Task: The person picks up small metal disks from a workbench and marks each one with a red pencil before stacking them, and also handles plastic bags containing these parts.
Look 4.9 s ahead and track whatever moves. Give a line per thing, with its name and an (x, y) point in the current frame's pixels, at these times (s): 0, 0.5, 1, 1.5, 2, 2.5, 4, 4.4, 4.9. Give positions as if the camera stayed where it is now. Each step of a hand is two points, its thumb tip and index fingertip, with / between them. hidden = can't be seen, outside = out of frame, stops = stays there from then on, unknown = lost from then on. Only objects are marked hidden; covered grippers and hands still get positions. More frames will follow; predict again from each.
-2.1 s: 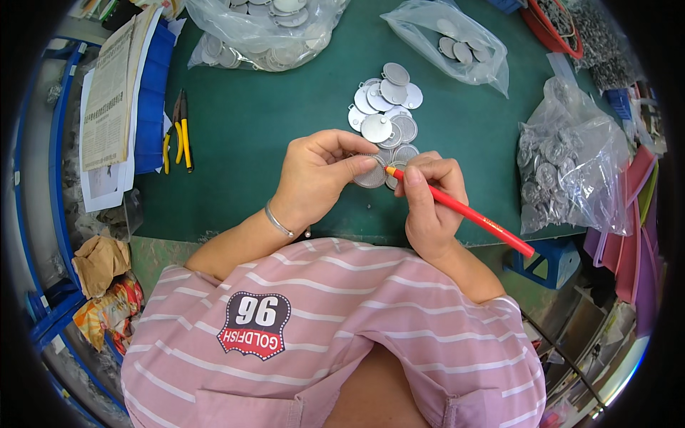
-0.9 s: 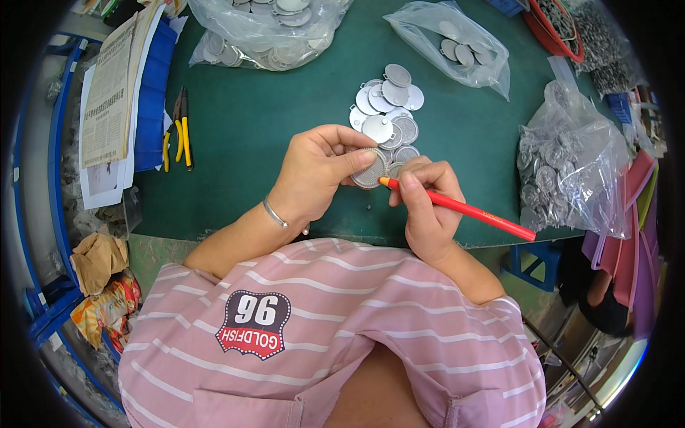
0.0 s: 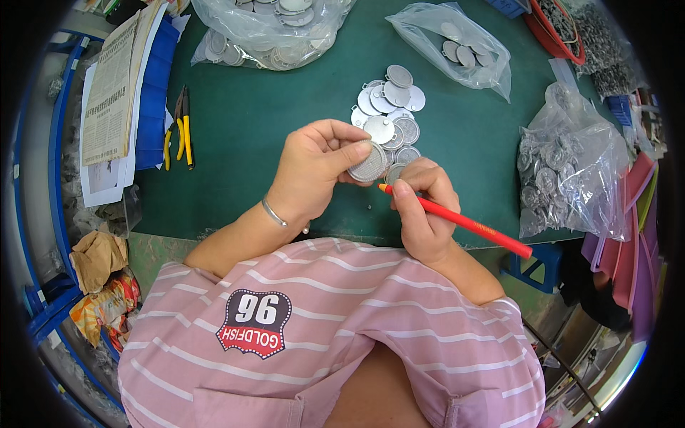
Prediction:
red pencil: (457, 218) (442, 215) (467, 201) (466, 202) (448, 201) (441, 212) (464, 219) (460, 221) (450, 222)
round metal disk: (367, 160) (382, 155) (336, 59) hidden hidden hidden hidden hidden hidden
round metal disk: (370, 101) (370, 101) (370, 101) (372, 99) (391, 143) (374, 142) (376, 149) stops
left hand: (366, 144)/(365, 137) (370, 144)/(381, 160) (305, 64)/(330, 69) (376, 110)/(362, 86) (371, 132)/(374, 129) (383, 156)/(384, 135) (377, 146)/(375, 131) stops
right hand: (398, 184)/(406, 192) (398, 165)/(408, 156) (432, 155)/(431, 149) (428, 157)/(428, 152) (405, 150)/(418, 136) (405, 164)/(405, 154) (421, 175)/(427, 181) (415, 175)/(422, 181) (401, 183)/(411, 187)

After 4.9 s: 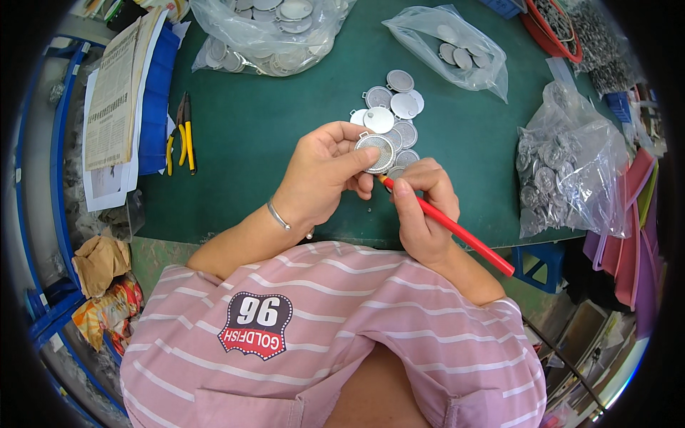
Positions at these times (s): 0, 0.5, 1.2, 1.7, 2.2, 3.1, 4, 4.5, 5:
red pencil: (448, 224) (448, 227) (467, 193) (473, 200) (467, 203) (475, 218) (467, 218) (466, 218) (451, 229)
round metal disk: (375, 154) (378, 156) (394, 156) hidden hidden hidden hidden hidden hidden
round metal disk: (378, 120) (378, 120) (378, 120) (378, 120) (384, 111) (373, 149) (378, 156) stops
left hand: (375, 148)/(375, 136) (378, 146)/(378, 138) (376, 149)/(378, 157) (317, 53)/(325, 46) (380, 111)/(376, 107) (374, 138)/(370, 140) (376, 147)/(375, 146) (375, 145)/(374, 147) (377, 148)/(369, 149)
right hand: (400, 186)/(409, 189) (399, 186)/(409, 192) (425, 152)/(428, 146) (443, 157)/(439, 151) (436, 154)/(438, 147) (436, 177)/(439, 180) (422, 177)/(425, 182) (424, 179)/(429, 183) (403, 188)/(410, 192)

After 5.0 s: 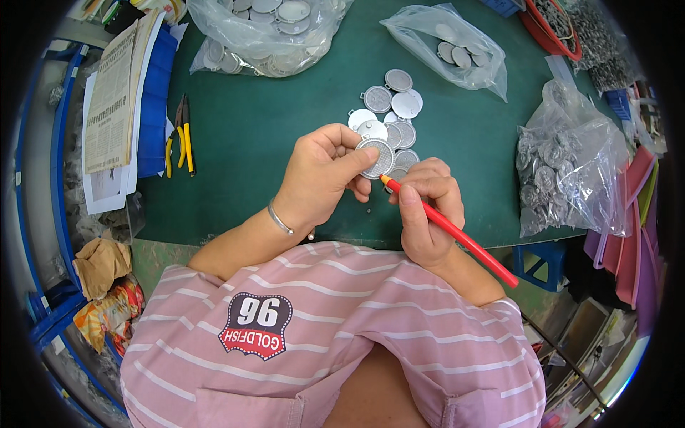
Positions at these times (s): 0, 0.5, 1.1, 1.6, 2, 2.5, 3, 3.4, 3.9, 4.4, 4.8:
red pencil: (451, 229) (447, 229) (463, 199) (469, 199) (465, 198) (448, 204) (471, 212) (470, 214) (466, 213) (471, 212) (472, 211)
round metal disk: (375, 158) (377, 163) (393, 155) outside hidden hidden hidden hidden hidden hidden hidden
round metal disk: (372, 134) (372, 134) (372, 134) (372, 134) (373, 129) (383, 157) (371, 148) (373, 151) (375, 156) stops
left hand: (375, 148)/(367, 149) (379, 151)/(369, 156) (378, 153)/(379, 161) (313, 54)/(324, 49) (372, 140)/(374, 114) (379, 151)/(378, 145) (369, 138)/(371, 134) (370, 140)/(370, 135) (374, 145)/(374, 140) stops
right hand: (402, 189)/(409, 192) (394, 191)/(402, 195) (417, 155)/(424, 147) (436, 154)/(435, 147) (428, 155)/(430, 146) (408, 158)/(421, 140) (435, 173)/(439, 171) (423, 178)/(429, 183) (415, 176)/(422, 181) (426, 175)/(434, 178) (428, 174)/(434, 177)

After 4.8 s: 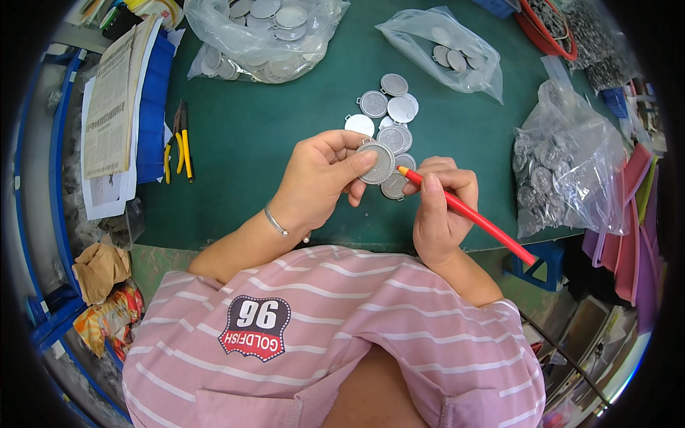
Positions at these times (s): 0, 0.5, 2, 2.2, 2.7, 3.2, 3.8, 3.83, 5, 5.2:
red pencil: (469, 214) (469, 212) (463, 207) (461, 206) (438, 212) (465, 218) (462, 222) (462, 222) (467, 208) (466, 208)
round metal disk: (360, 126) (360, 126) (362, 128) (353, 130) (385, 166) (369, 160) (371, 162) (371, 162) (374, 167) (374, 170)
left hand: (372, 153)/(374, 145) (368, 146)/(371, 132) (363, 139)/(356, 116) (354, 133)/(347, 118) (378, 166)/(376, 154) (367, 151)/(369, 153) (369, 152)/(371, 153) (370, 152)/(371, 153) (373, 161)/(376, 157) (377, 164)/(377, 157)
right hand: (426, 178)/(431, 182) (425, 176)/(430, 180) (439, 161)/(437, 154) (435, 160)/(432, 153) (409, 167)/(414, 162) (440, 178)/(437, 168) (430, 186)/(432, 188) (430, 186)/(432, 188) (436, 177)/(434, 180) (434, 177)/(432, 181)

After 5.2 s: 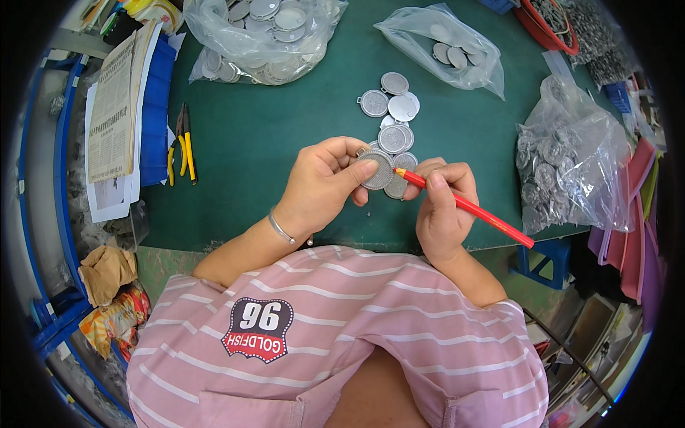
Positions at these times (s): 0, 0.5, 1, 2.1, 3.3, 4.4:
red pencil: (467, 205) (455, 207) (437, 208) (459, 199) (466, 214) (462, 217)
round metal disk: (375, 104) (375, 104) (375, 104) (376, 102) (373, 155) (372, 158)
left hand: (376, 163)/(376, 157) (369, 152)/(372, 143) (360, 143)/(376, 142) (372, 110)/(363, 95) (372, 143)/(374, 143) (373, 146)/(373, 146)
right hand: (434, 175)/(432, 179) (422, 168)/(428, 158) (397, 176)/(420, 151) (429, 157)/(433, 148) (431, 181)/(433, 183) (425, 184)/(429, 187)

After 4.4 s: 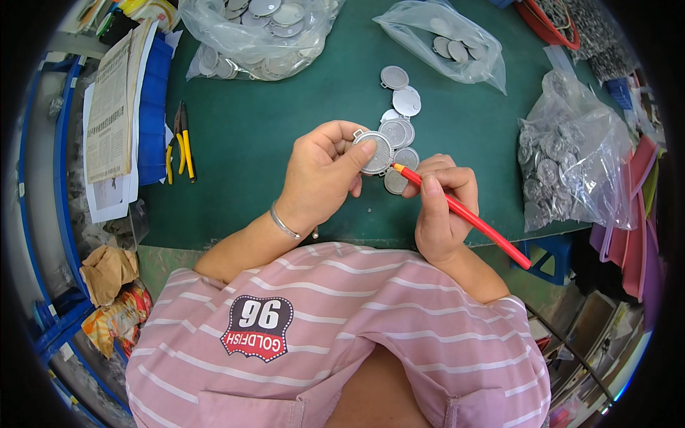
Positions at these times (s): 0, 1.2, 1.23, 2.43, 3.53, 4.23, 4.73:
red pencil: (464, 213) (455, 217) (456, 216) (439, 231) (483, 214) (441, 206) (468, 212)
round metal disk: (393, 133) (393, 133) (393, 133) (393, 133) (393, 133) (381, 151) (375, 151)
left hand: (373, 142)/(373, 141) (371, 140)/(372, 140) (371, 140)/(372, 140) (372, 150)/(387, 157) (389, 121)/(381, 97) (387, 143)/(380, 134) (378, 140)/(377, 136)
right hand: (427, 180)/(431, 182) (409, 186)/(413, 191) (410, 184)/(414, 190) (395, 192)/(408, 190) (454, 177)/(456, 175) (402, 169)/(414, 156) (438, 177)/(436, 163)

